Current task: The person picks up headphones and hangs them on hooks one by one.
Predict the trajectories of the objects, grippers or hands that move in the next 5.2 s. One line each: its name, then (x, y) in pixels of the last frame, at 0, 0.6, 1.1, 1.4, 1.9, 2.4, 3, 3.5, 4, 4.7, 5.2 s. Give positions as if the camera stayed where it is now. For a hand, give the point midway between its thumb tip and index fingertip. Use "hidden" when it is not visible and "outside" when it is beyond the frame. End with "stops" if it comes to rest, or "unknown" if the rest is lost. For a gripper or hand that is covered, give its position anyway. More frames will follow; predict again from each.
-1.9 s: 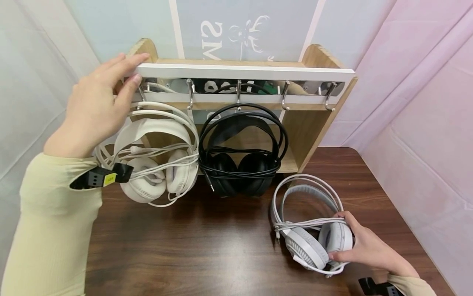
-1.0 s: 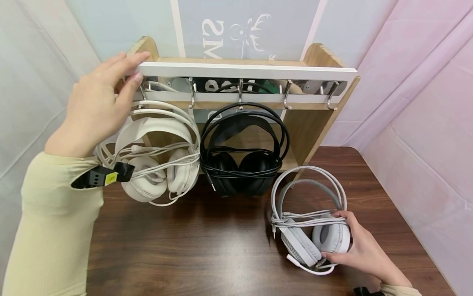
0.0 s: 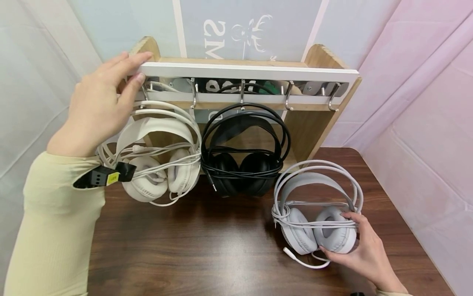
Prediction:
light grey headphones with microphone: (318, 215) (326, 206) (334, 194) (336, 188) (339, 175) (338, 169) (337, 164) (335, 162) (338, 159) (328, 156) (326, 156)
right hand: (341, 235) (349, 228) (357, 218) (358, 212) (362, 204) (360, 196) (358, 188) (355, 186) (362, 182) (338, 181) (337, 180)

